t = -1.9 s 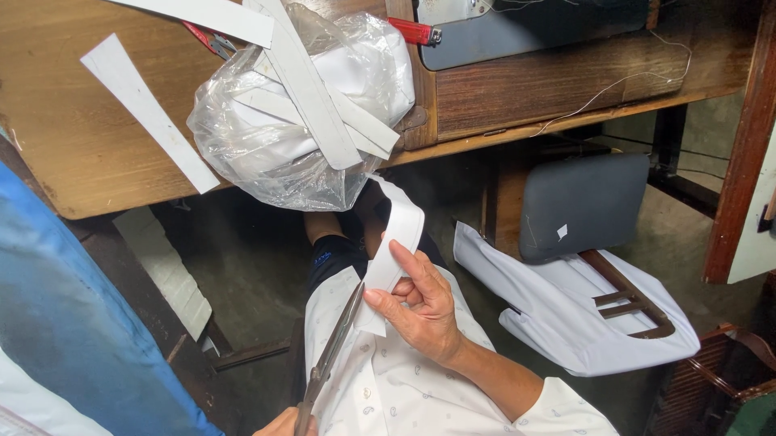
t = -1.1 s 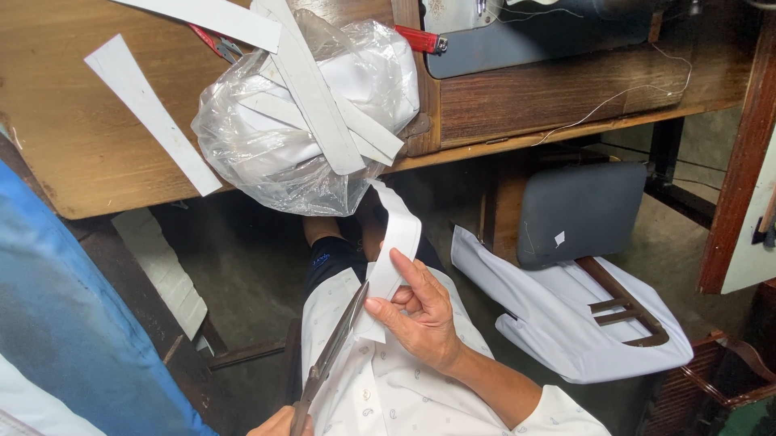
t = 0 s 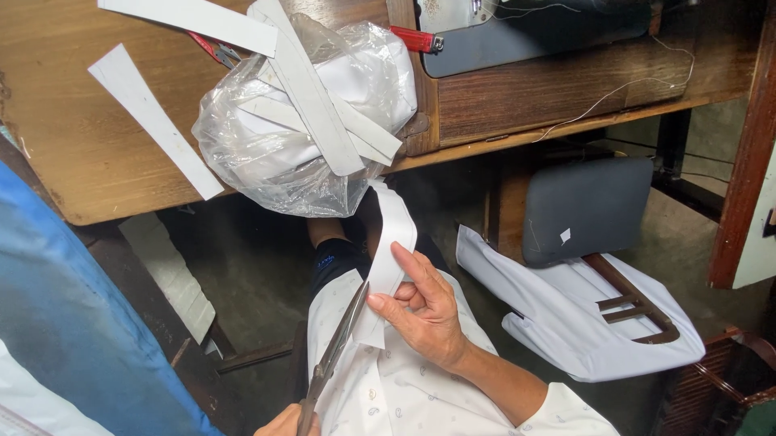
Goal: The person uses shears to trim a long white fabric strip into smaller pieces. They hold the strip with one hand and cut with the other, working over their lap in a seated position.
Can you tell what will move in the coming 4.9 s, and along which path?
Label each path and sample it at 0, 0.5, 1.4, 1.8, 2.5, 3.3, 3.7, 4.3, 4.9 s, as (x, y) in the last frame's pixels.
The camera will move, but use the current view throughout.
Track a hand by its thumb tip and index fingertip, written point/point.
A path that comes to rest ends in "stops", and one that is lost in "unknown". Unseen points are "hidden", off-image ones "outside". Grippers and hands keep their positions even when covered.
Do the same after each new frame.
left hand: (309, 416)/(318, 430) (319, 412)/(318, 417) (319, 418)/(318, 432) (316, 409)/(316, 418) (317, 413)/(320, 426) (322, 402)/(322, 406) (310, 404)/(321, 413) (322, 403)/(326, 409) (317, 404)/(325, 415)

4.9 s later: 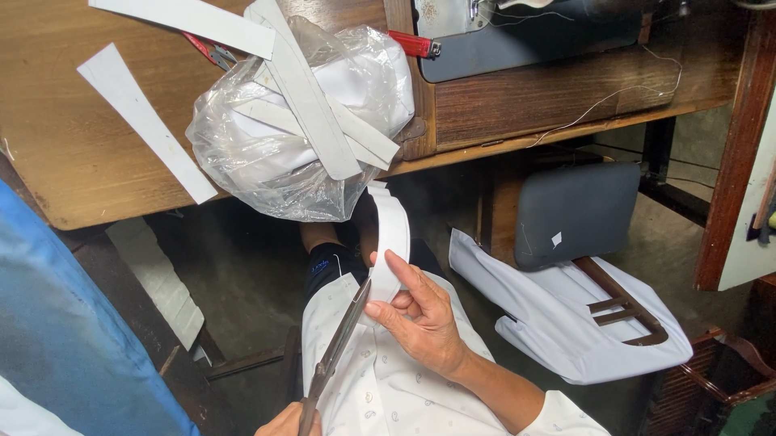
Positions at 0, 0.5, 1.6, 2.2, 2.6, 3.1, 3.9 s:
large metal shears: (323, 367) (323, 363) (325, 360) (291, 305) (316, 310) (279, 284) (236, 192)
long white fabric strip: (384, 272) (383, 274) (384, 267) (377, 275) (413, 254) (435, 216) (353, 254)
left hand: (311, 413)/(318, 425) (316, 408)/(320, 418) (317, 408)/(315, 424) (314, 361)/(318, 334) (345, 368)/(333, 387) (311, 349)/(305, 365) (278, 267)/(303, 272)
right hand: (370, 310)/(389, 256) (369, 310)/(388, 257) (367, 305)/(386, 252) (369, 317)/(376, 244) (436, 223)/(462, 159) (468, 182)/(462, 164) (367, 261)/(364, 260)

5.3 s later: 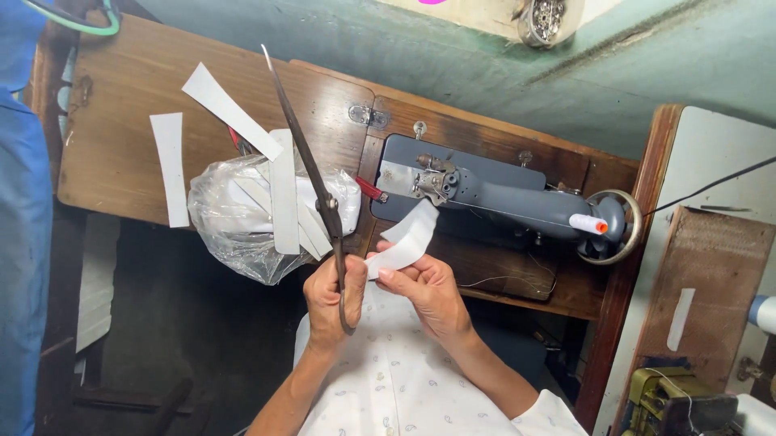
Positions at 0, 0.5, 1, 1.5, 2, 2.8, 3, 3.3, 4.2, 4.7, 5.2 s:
large metal shears: (326, 205) (299, 314) (323, 318) (325, 317) (326, 313) stops
long white fabric strip: (407, 246) (391, 209) (375, 202) (375, 207) (384, 208) (380, 205) (381, 205) (386, 203) (385, 203) (383, 204) (380, 208)
left hand: (359, 263)/(358, 282) (300, 354)/(292, 384) (325, 363)/(330, 379) (328, 363)/(329, 381) (329, 359)/(325, 380) (330, 356)/(329, 372) (329, 355)/(328, 371) (332, 354)/(330, 367) (333, 352)/(332, 365) (329, 352)/(328, 371) (333, 352)/(333, 365)
right hand: (384, 272)/(380, 245) (368, 222)/(358, 204) (353, 211)/(349, 186) (344, 221)/(336, 198) (350, 220)/(344, 195) (348, 218)/(341, 195) (348, 217)/(340, 194) (351, 215)/(344, 192) (351, 217)/(342, 194) (347, 218)/(339, 197) (343, 220)/(331, 210)

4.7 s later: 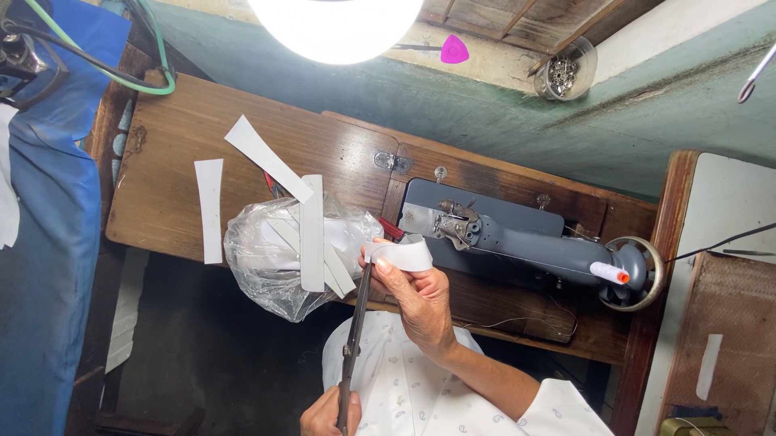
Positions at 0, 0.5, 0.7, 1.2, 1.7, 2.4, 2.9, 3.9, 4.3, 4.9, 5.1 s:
large metal shears: (350, 349) (352, 347) (352, 350) (347, 353) (347, 352) (343, 355) (344, 354) (336, 361) stops
long white fabric strip: (413, 254) (411, 258) (409, 258) (411, 255) (413, 253) (415, 251) (415, 250) (407, 250) (403, 249) (404, 244) (402, 241)
left hand: (354, 393)/(352, 413) (357, 394)/(357, 406) (357, 394)/(357, 407) (349, 396)/(347, 416) (353, 395)/(351, 405) (342, 398)/(341, 414) (341, 397)/(340, 416) (334, 405)/(334, 419) (327, 406)/(322, 432) (330, 404)/(326, 421) (330, 403)/(326, 425)
right hand: (380, 268)/(372, 245) (377, 270)/(365, 259) (376, 272)/(365, 259) (379, 272)/(367, 253) (378, 274)/(364, 258) (384, 278)/(370, 259) (383, 279)/(371, 260) (376, 286)/(364, 268) (374, 284)/(360, 269) (379, 280)/(365, 271) (377, 277)/(362, 264)

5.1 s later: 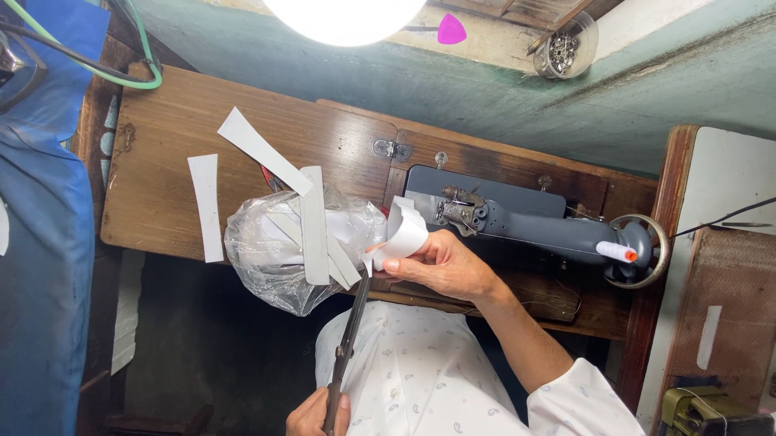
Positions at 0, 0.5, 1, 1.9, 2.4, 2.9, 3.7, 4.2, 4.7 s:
long white fabric strip: (410, 231) (407, 223) (412, 225) (413, 219) stops
left hand: (343, 395)/(340, 416) (342, 393)/(337, 417) (344, 392)/(344, 408) (351, 390)/(349, 399) (353, 389)/(352, 402) (347, 388)/(344, 410) stops
right hand: (387, 269)/(370, 257) (400, 259)/(405, 230) (391, 263)/(412, 213) (389, 261)/(415, 210) (390, 258)/(414, 208) (391, 256)/(413, 207) (391, 260)/(409, 214) (393, 261)/(410, 217) (392, 265)/(405, 219)

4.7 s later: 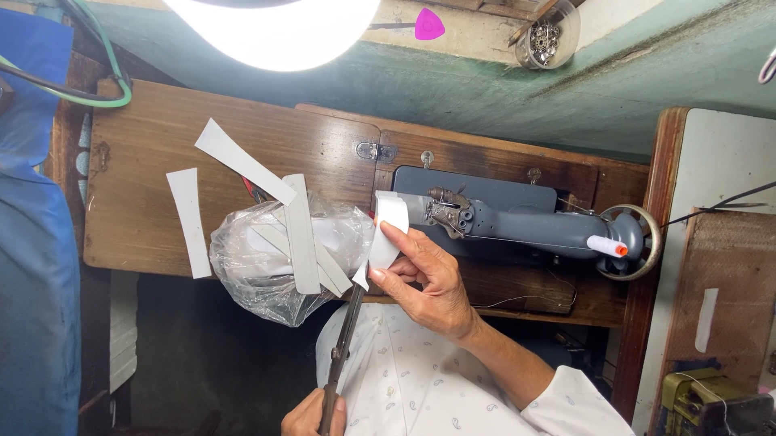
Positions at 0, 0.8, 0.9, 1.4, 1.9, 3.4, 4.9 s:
long white fabric strip: (389, 225) (387, 224) (387, 226) (387, 226) (385, 227) (381, 230) (374, 234)

